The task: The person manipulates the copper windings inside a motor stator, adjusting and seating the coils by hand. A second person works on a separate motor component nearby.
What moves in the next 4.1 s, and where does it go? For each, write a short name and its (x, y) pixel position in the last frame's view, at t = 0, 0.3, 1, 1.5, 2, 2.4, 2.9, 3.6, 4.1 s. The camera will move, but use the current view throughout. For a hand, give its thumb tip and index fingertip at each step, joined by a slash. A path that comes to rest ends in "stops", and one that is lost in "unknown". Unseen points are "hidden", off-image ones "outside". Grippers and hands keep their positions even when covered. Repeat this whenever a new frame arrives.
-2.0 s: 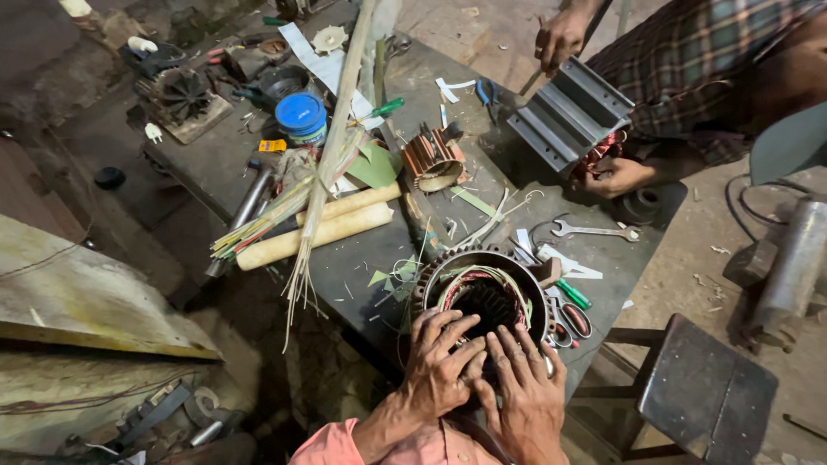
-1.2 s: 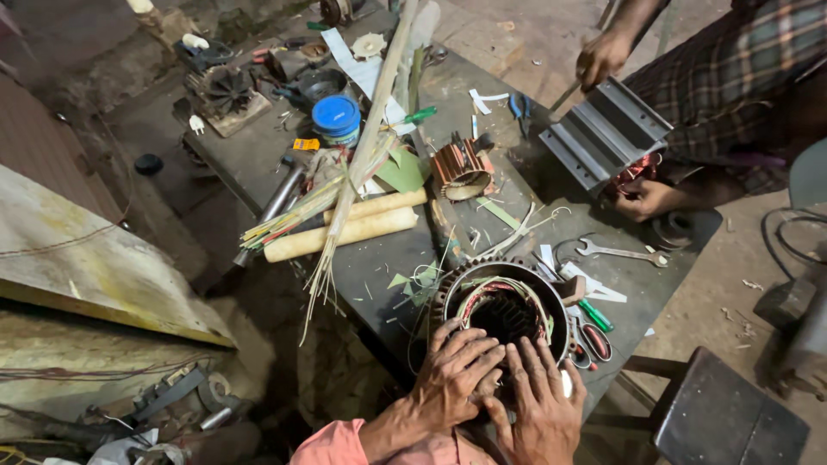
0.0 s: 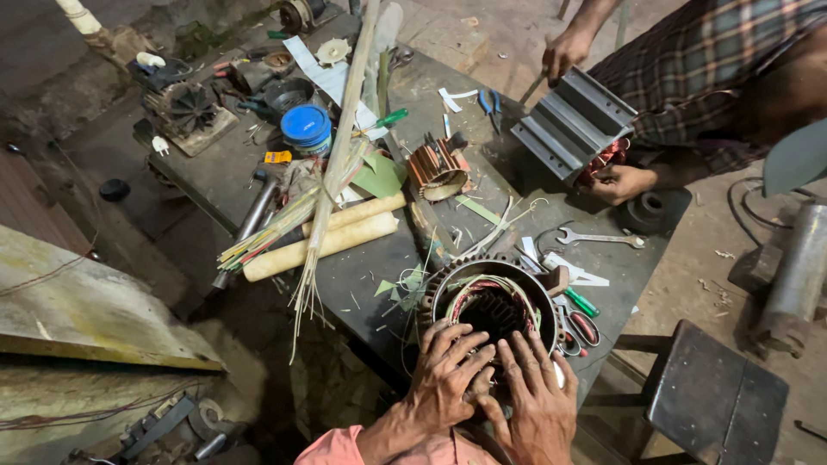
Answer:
left hand: (487, 371)/(489, 346) (487, 373)/(492, 347) (487, 370)/(489, 347) (482, 369)/(487, 344) (482, 367)/(487, 343) (457, 361)/(461, 340) (452, 348)/(449, 331) (487, 366)/(489, 356) (488, 369)/(495, 359)
right hand: (479, 392)/(503, 340) (482, 391)/(507, 341) (481, 390)/(505, 339) (472, 394)/(501, 338) (481, 385)/(508, 336) (489, 379)/(507, 341) (505, 379)/(509, 360) (518, 387)/(517, 373) (519, 387)/(519, 372)

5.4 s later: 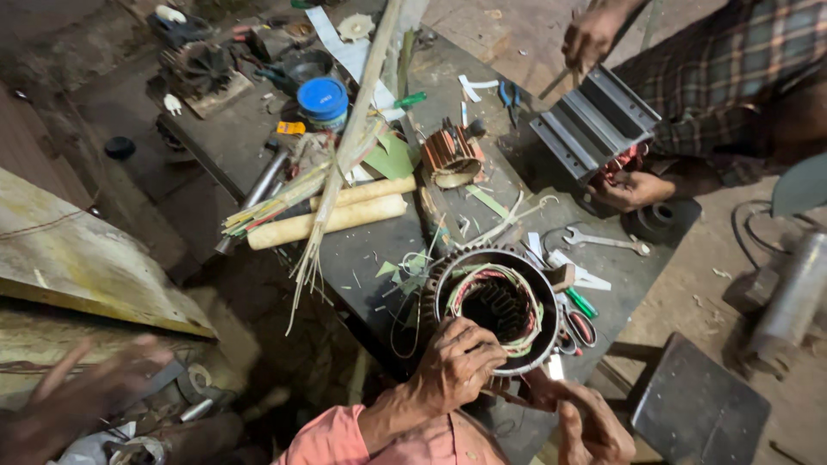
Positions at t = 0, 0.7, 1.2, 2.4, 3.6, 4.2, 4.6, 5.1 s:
left hand: (497, 364)/(501, 355) (506, 382)/(496, 332) (502, 389)/(496, 328) (493, 365)/(496, 327) (490, 364)/(498, 336) (491, 372)/(499, 356) (489, 369)/(496, 358) (484, 366)/(490, 355)
right hand: (566, 399)/(564, 385) (483, 392)/(512, 330) (484, 395)/(512, 329) (504, 370)/(516, 331) (501, 379)/(515, 336) (508, 385)/(515, 363) (510, 388)/(515, 374) (504, 390)/(508, 373)

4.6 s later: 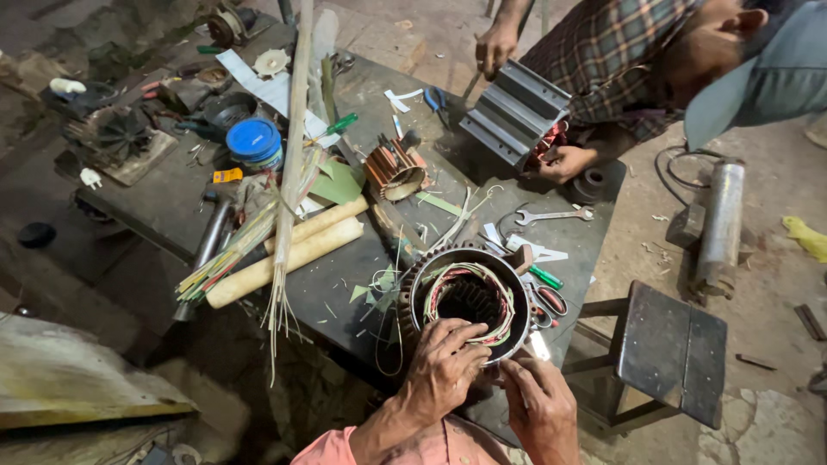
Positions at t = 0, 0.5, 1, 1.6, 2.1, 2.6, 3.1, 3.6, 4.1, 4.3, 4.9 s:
left hand: (481, 361)/(485, 348) (475, 360)/(478, 348) (466, 354)/(465, 328) (468, 358)/(468, 318) (472, 357)/(472, 328) (476, 357)/(477, 345) (478, 355)/(477, 346) (477, 351)/(477, 344) (471, 349)/(473, 339) stops
right hand: (504, 374)/(505, 359) (499, 377)/(498, 360) (460, 374)/(480, 321) (455, 379)/(481, 319) (466, 376)/(489, 323) (491, 382)/(489, 356) (518, 384)/(515, 369) (532, 380)/(528, 363) (548, 396)/(542, 374) (546, 390)/(543, 373) (498, 371)/(496, 352)

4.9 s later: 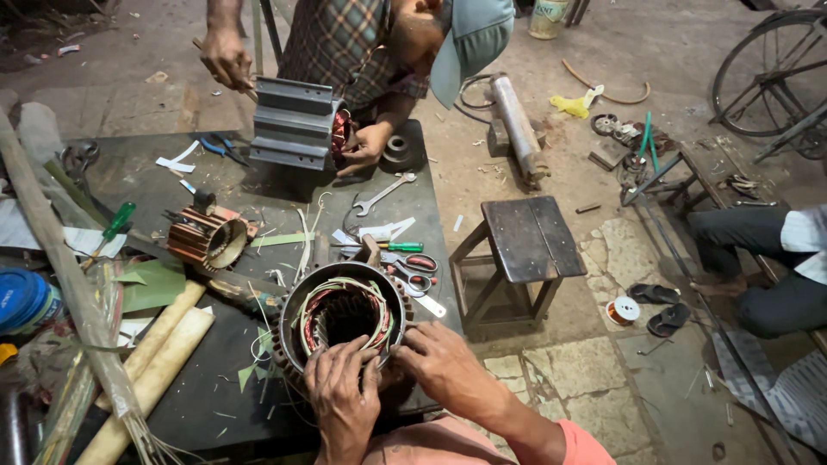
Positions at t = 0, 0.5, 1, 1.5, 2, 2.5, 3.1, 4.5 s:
round motor stator with windings: (342, 320) (338, 318) (331, 314) (337, 317) (337, 320) (332, 322) (334, 321) (329, 332)
right hand: (406, 365)/(394, 351) (390, 364)/(380, 347) (398, 359)/(390, 347) (385, 367)/(378, 350) (424, 358)/(413, 348) (413, 374)/(421, 370) (413, 398)/(416, 398) (587, 389)/(566, 392)

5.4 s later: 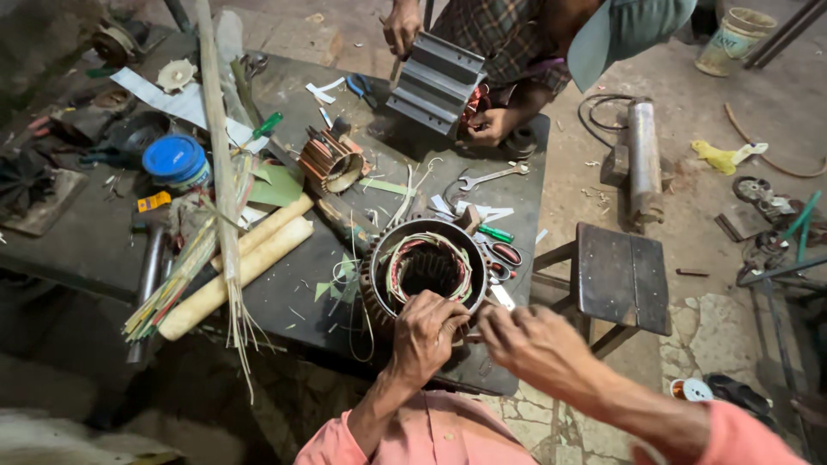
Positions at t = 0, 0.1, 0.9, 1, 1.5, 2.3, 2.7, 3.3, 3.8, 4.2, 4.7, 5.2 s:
white binding string: (359, 340) (359, 340) (359, 340) (359, 340) (359, 340) (359, 340) (359, 340) (359, 340) (359, 340) (359, 340) (371, 320) (374, 319)
left hand: (464, 317)/(460, 314) (463, 316)/(460, 315) (466, 320)/(462, 314) (464, 320)/(461, 313) (454, 313)/(456, 300) (445, 314)/(460, 306) (451, 309)/(456, 295) (445, 311)/(453, 299) (451, 304)/(457, 296) (448, 316)/(445, 303) (426, 336)/(406, 324) (402, 327)/(395, 329)
right hand: (513, 332)/(487, 305) (544, 338)/(512, 307) (737, 362)/(744, 318) (679, 360)/(687, 316) (489, 328)/(474, 301) (526, 340)/(512, 317) (496, 335)/(483, 309) (516, 329)/(498, 306) (557, 336)/(526, 299) (545, 332)/(541, 297) (443, 364)/(439, 346) (441, 355)/(437, 337)

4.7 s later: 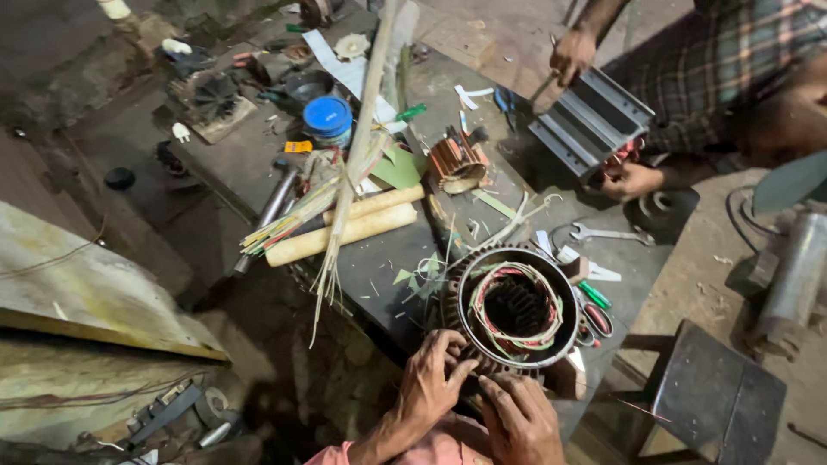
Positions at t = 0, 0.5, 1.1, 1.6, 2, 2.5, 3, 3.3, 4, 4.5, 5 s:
white binding string: (430, 323) (434, 323) (453, 301) (425, 406) (431, 407) (455, 406) (477, 417) (493, 410) (473, 432) (453, 398) (441, 360)
left hand: (475, 362)/(460, 342) (455, 343)/(448, 341) (480, 319)/(477, 319) (449, 342)/(441, 350) (461, 350)/(455, 359) (474, 361)/(464, 369) (471, 363)/(471, 375) (473, 359)/(474, 370) (471, 411)/(476, 417) (461, 418)/(456, 411) (420, 343)/(420, 348)
right hand: (483, 397)/(486, 379) (484, 387)/(488, 369) (487, 384)/(489, 367) (470, 380)/(475, 364) (448, 391)/(455, 377) (469, 408)/(470, 410) outside outside (481, 402)/(491, 386) (477, 353)/(484, 341) (528, 429)/(518, 392)

